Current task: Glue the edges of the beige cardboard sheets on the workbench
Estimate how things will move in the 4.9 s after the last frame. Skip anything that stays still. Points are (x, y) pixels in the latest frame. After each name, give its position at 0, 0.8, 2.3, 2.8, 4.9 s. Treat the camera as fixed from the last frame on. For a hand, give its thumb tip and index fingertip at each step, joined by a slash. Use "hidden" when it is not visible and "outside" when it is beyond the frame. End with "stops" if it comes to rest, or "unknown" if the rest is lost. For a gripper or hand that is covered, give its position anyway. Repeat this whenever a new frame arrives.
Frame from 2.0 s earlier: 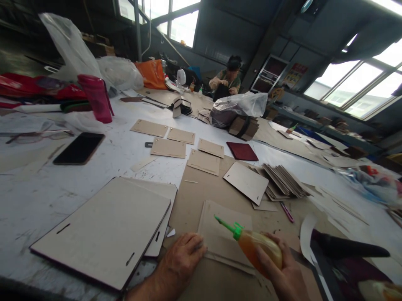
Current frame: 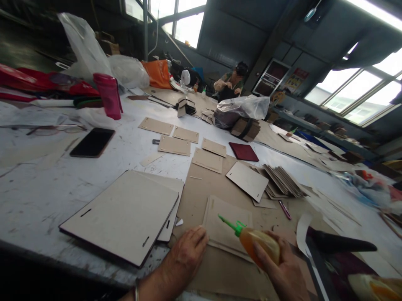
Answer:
glue bottle with green nozzle: (258, 244) (270, 288) (268, 247) (273, 248) hidden
left hand: (198, 245)/(210, 237) (198, 246)/(209, 240) (203, 238)/(207, 227) (202, 234)/(205, 225) unknown
right hand: (259, 239)/(265, 235) (269, 284)/(278, 277) (277, 244)/(272, 240) (284, 247)/(272, 240) unknown

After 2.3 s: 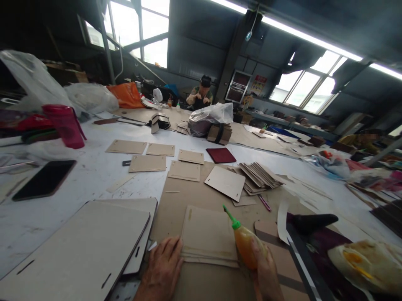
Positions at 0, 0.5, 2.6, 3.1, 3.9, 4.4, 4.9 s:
glue bottle with green nozzle: (246, 245) (249, 245) hidden (258, 263) (258, 236) (267, 267) (282, 288)
beige cardboard sheet: (210, 231) (209, 231) hidden (223, 173) stops
beige cardboard sheet: hidden hidden (208, 233) (208, 233) (208, 233) (207, 238) (198, 255)

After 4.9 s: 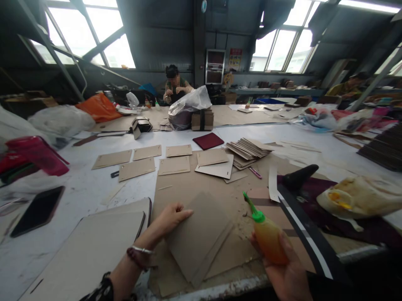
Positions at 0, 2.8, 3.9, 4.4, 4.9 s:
beige cardboard sheet: (196, 234) (191, 218) (168, 204) stops
beige cardboard sheet: (212, 253) (217, 254) (217, 254) (216, 241) (221, 242)
left hand: (194, 211)/(184, 216) (189, 235)/(189, 244) (181, 247)/(173, 227) (205, 272)/(201, 247) (210, 264)/(214, 249)

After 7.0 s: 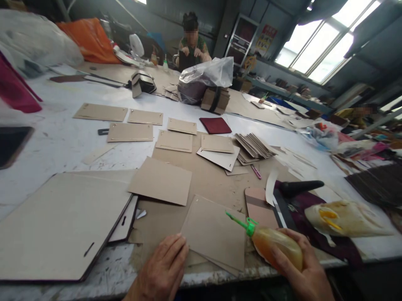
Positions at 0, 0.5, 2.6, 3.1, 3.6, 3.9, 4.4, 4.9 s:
glue bottle with green nozzle: (275, 247) (230, 219) (238, 281) (260, 300) outside (276, 295) (261, 267) (274, 266)
left hand: (177, 259)/(191, 247) (177, 260)/(190, 248) (173, 260)/(187, 248) (174, 261)/(188, 249) (176, 262)/(188, 250) (177, 264)/(189, 251) (174, 262)/(189, 251) (179, 255)/(186, 239)
right hand: (277, 242)/(281, 234) (229, 222)/(235, 207) (236, 282)/(245, 262) unknown

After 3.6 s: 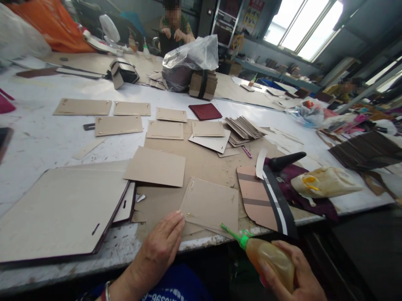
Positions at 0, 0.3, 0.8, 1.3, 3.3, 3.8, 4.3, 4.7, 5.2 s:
glue bottle with green nozzle: (268, 260) (261, 243) (250, 226) (260, 223) hidden hidden (253, 225) (235, 211) (225, 199)
beige cardboard sheet: (210, 204) (210, 204) (210, 204) (215, 204) (211, 170) (212, 161) (213, 154) stops
left hand: (176, 231)/(186, 221) (177, 232)/(187, 222) (174, 232)/(187, 221) (178, 226)/(183, 212) (196, 174)/(198, 176) unknown
right hand: (259, 255)/(267, 242) (270, 236)/(258, 227) (256, 224)/(255, 217) (265, 218)/(260, 211) unknown

